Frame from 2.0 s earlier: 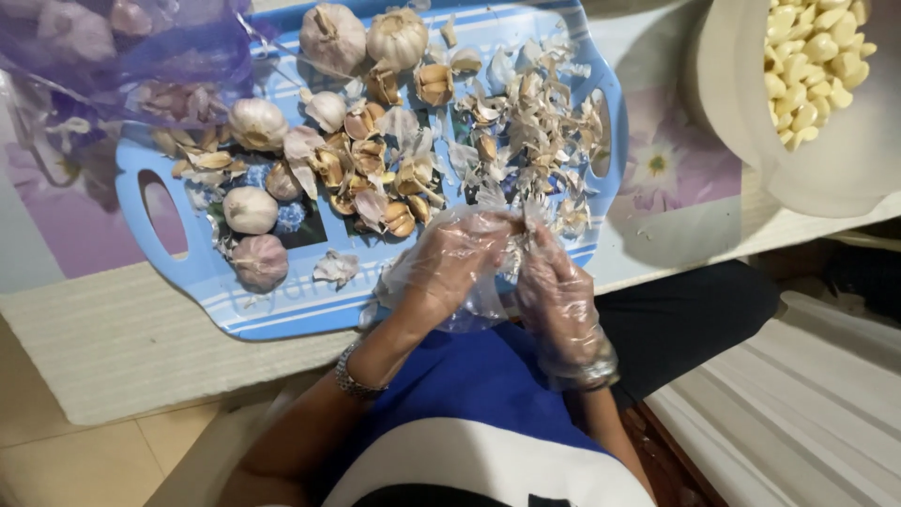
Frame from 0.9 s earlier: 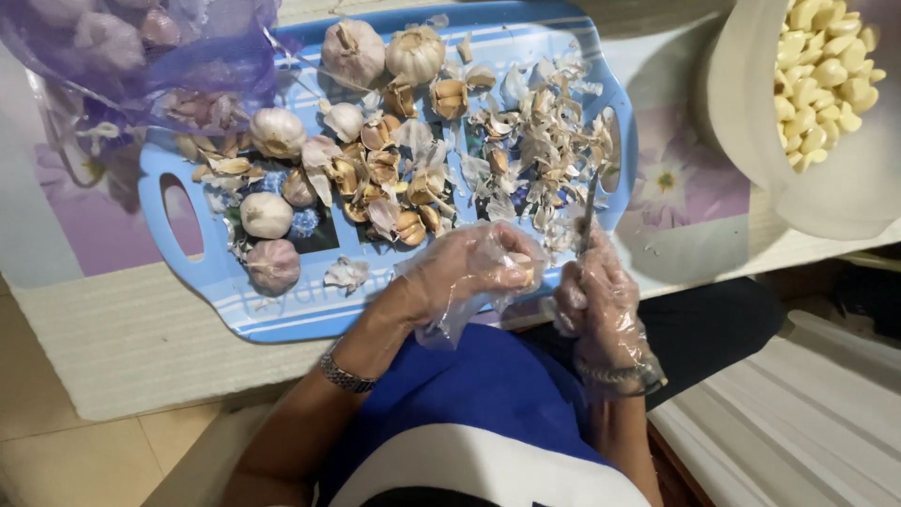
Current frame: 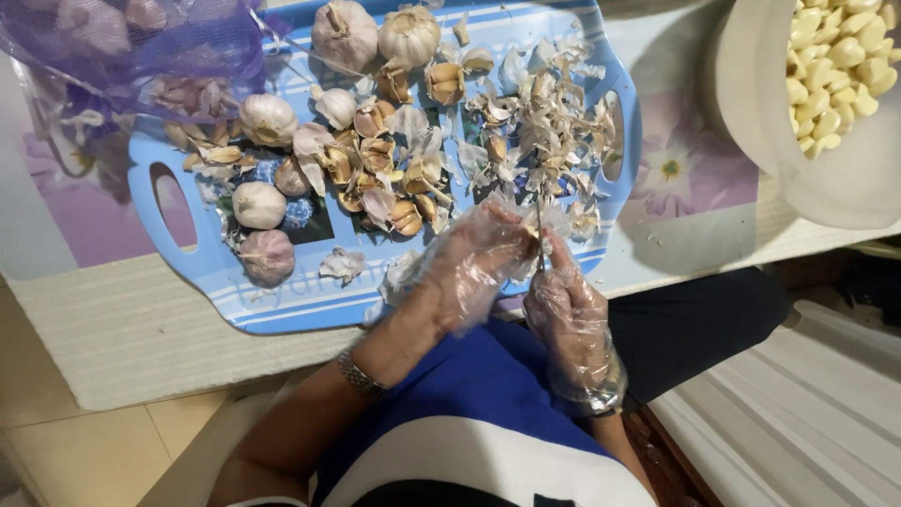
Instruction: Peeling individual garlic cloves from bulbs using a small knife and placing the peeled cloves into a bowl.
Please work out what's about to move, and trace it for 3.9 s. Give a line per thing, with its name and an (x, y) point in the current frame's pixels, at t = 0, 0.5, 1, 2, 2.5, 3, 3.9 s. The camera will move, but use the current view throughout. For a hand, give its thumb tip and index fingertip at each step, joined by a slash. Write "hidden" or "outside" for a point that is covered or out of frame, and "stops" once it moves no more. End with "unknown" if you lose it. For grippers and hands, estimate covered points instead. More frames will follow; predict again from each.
small paring knife: (541, 242) (553, 238) (553, 234) (540, 238) (573, 228) (541, 249) (548, 237)
garlic clove: (529, 230) (540, 235) (541, 233) (520, 254) (517, 264) (524, 237) (534, 237)
left hand: (519, 230)/(521, 219) (527, 257)/(527, 235) (507, 207)/(527, 204) (519, 249)/(523, 225) (519, 265)/(539, 230) (511, 238)/(526, 212) (527, 229)/(530, 196)
right hand: (545, 279)/(549, 237) (553, 273)/(553, 236) (550, 275)/(557, 235) (543, 273)/(545, 231) (568, 253)/(575, 217) (541, 288)/(555, 236) (544, 274)/(555, 232)

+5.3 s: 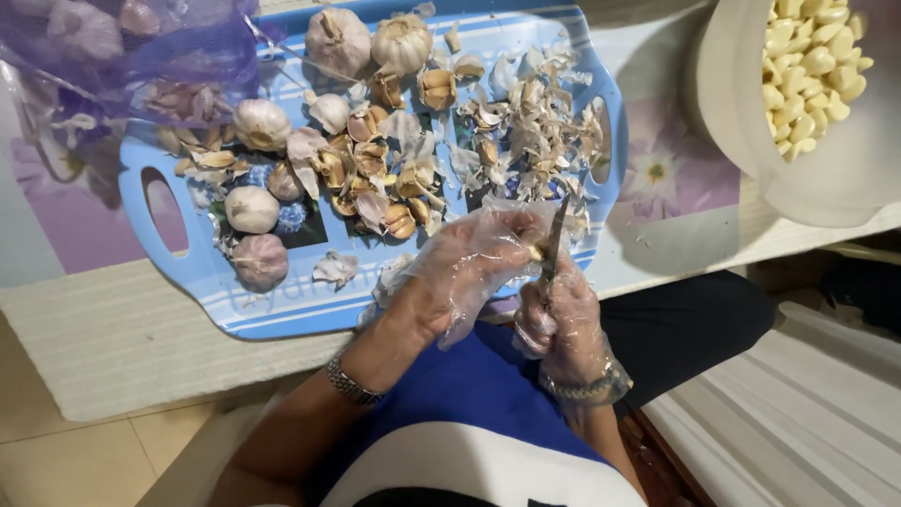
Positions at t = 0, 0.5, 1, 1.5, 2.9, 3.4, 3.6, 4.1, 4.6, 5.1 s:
small paring knife: (553, 248) (542, 247) (541, 236) (556, 233) (538, 246) (547, 244) (546, 247) (547, 245) (555, 236) (554, 230)
left hand: (533, 251)/(535, 217) (535, 251)/(534, 225) (529, 258)/(520, 229) (519, 247)/(509, 227) (530, 252)/(517, 240) (520, 256)/(518, 240) (518, 266)/(514, 249) (516, 267)/(520, 243) (528, 280)/(529, 248) (527, 248)/(530, 235)
right hand: (558, 278)/(530, 246) (541, 280)/(538, 253) (546, 266)/(539, 239) (557, 253)/(547, 233) (546, 270)/(523, 254) (558, 271)/(528, 244) (555, 276)/(528, 242) (557, 275)/(528, 248) (559, 261)/(537, 232) (555, 255)/(538, 235)

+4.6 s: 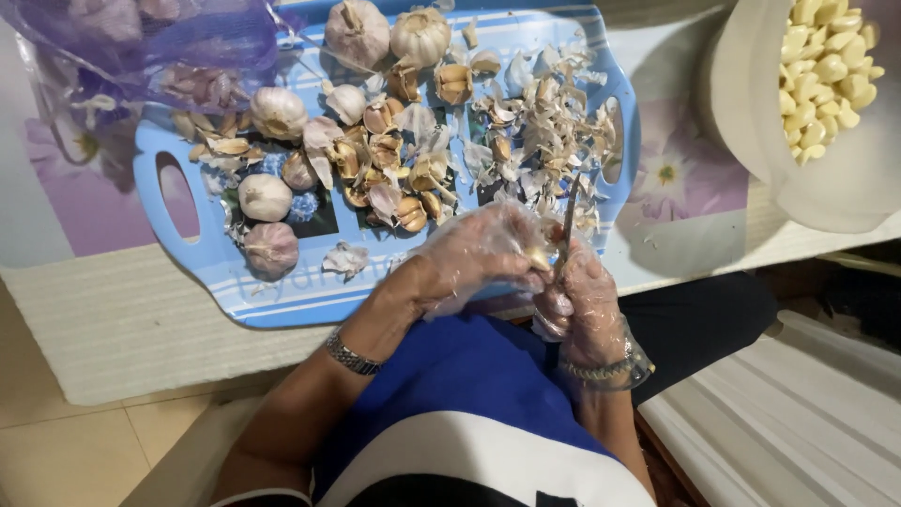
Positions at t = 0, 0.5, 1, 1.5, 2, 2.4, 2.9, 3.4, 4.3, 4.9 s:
small paring knife: (567, 232) (567, 226) (588, 210) (573, 201) (579, 195) (576, 196) (552, 233) (541, 252) (535, 236) (555, 248)
garlic clove: (538, 259) (538, 261) (526, 263) (531, 244) (536, 229) (536, 243) (527, 231) (532, 228) (530, 233) (532, 236)
left hand: (542, 274)/(543, 243) (542, 243)/(545, 231) (525, 248)/(522, 235) (503, 214)/(499, 200) (522, 224)/(520, 227) (534, 232)/(535, 226) (521, 227)/(528, 219) (511, 249)/(517, 227) (525, 230)/(519, 218) (530, 236)/(527, 222)
right hand: (571, 257)/(550, 228) (568, 251)/(550, 231) (581, 231)/(571, 205) (554, 240)/(550, 214) (568, 228)/(553, 234) (556, 242)/(548, 237) (565, 268)/(559, 236) (547, 285)/(551, 232) (545, 282)/(552, 232) (561, 286)/(564, 237)

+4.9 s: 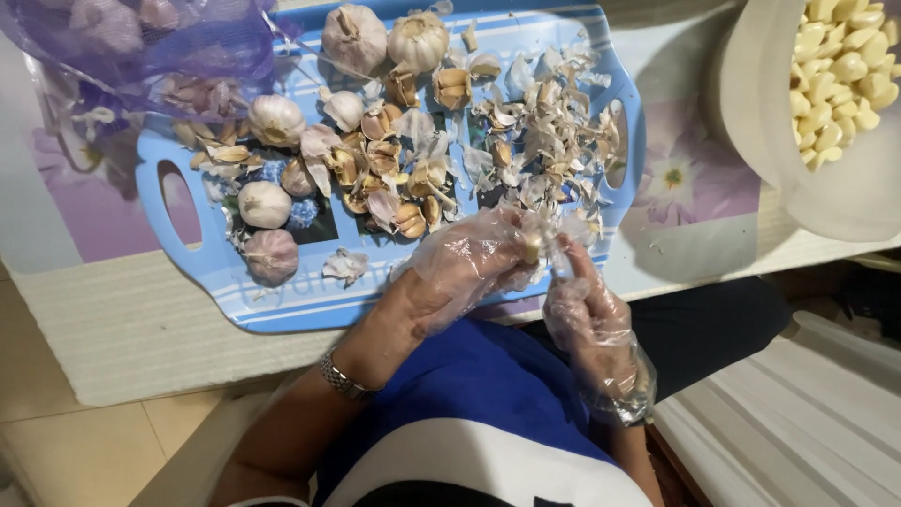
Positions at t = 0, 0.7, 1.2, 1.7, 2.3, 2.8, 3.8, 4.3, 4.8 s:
small paring knife: (556, 256) (537, 248) (557, 247) (556, 267) (546, 257) (551, 245) (580, 235) (586, 232) (575, 227)
left hand: (528, 247)/(526, 233) (528, 253)/(524, 239) (536, 262)/(540, 239) (531, 265)/(534, 245) (529, 254)/(533, 236) (519, 250)/(529, 241) (520, 246)/(516, 249) (528, 235)/(528, 220) (530, 251)/(532, 249)
right hand: (562, 295)/(565, 245) (544, 296)/(553, 250) (560, 283)/(561, 236) (565, 300)/(564, 253) (548, 304)/(553, 257) (557, 285)/(559, 240) (569, 276)/(566, 233) (554, 261)/(546, 251) (565, 262)/(554, 263)

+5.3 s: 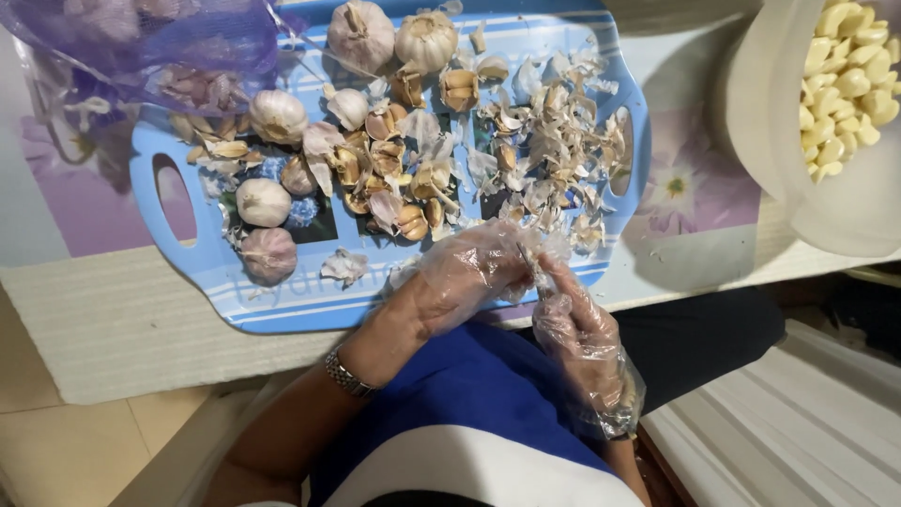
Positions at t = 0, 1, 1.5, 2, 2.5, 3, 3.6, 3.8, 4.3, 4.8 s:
small paring knife: (536, 270) (562, 255) (576, 246) (554, 267) (547, 267) (548, 261) (540, 268) (534, 267) stops
garlic clove: (527, 256) (533, 271) (532, 277) (532, 269) (527, 261) (529, 263) (527, 257) (522, 254) stops
left hand: (532, 258)/(526, 269) (530, 259)/(527, 259) (524, 266)/(523, 248) (520, 265)/(515, 249) (523, 252)/(509, 251) (530, 256)/(525, 253) (510, 232)/(518, 232) (508, 226)/(518, 229) (495, 218)/(509, 231) (505, 225)/(512, 230)
right hand: (549, 299)/(543, 254) (561, 295)/(560, 250) (570, 273)/(565, 235) (560, 293)/(550, 250) (551, 295)/(540, 247) (551, 290)/(534, 248) (548, 308)/(539, 258) (547, 304)/(541, 258) (537, 309)/(537, 266) (538, 313)/(541, 265)

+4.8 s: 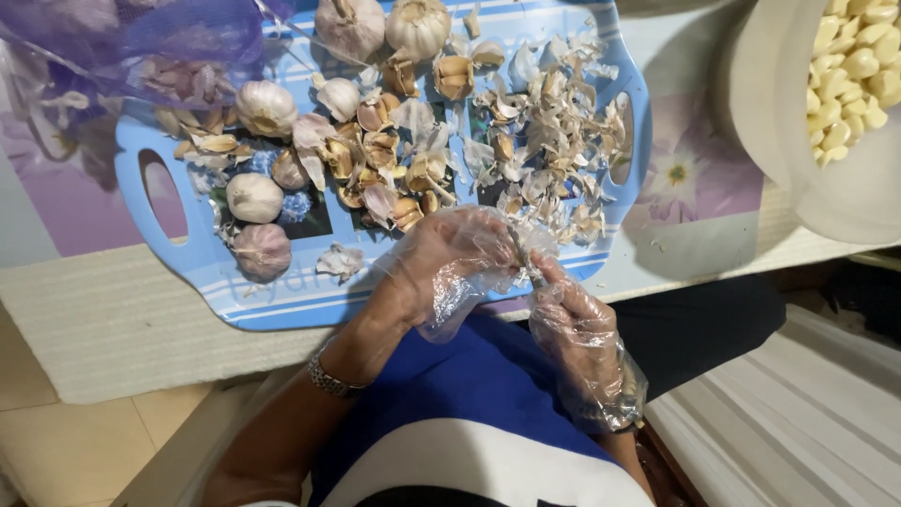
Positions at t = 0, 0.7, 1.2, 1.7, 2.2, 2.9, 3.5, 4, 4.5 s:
small paring knife: (528, 262) (550, 278) (556, 272) (552, 271) (548, 257) (531, 266) (530, 257) (547, 259) (532, 273)
left hand: (503, 219)/(511, 223) (502, 224)/(513, 228) (503, 233)/(513, 230) (489, 229)/(501, 220) (514, 252)/(507, 235) (525, 263)/(516, 245) (511, 257)/(504, 234) (516, 234)/(519, 229) (523, 280)/(523, 245)
right hand: (537, 306)/(541, 258) (557, 302)/(536, 250) (558, 307)/(541, 258) (561, 298)/(551, 249) (558, 294)/(552, 248) (535, 299)/(541, 253) (538, 287)/(543, 244) (546, 291)/(548, 242) (540, 305)/(546, 259)

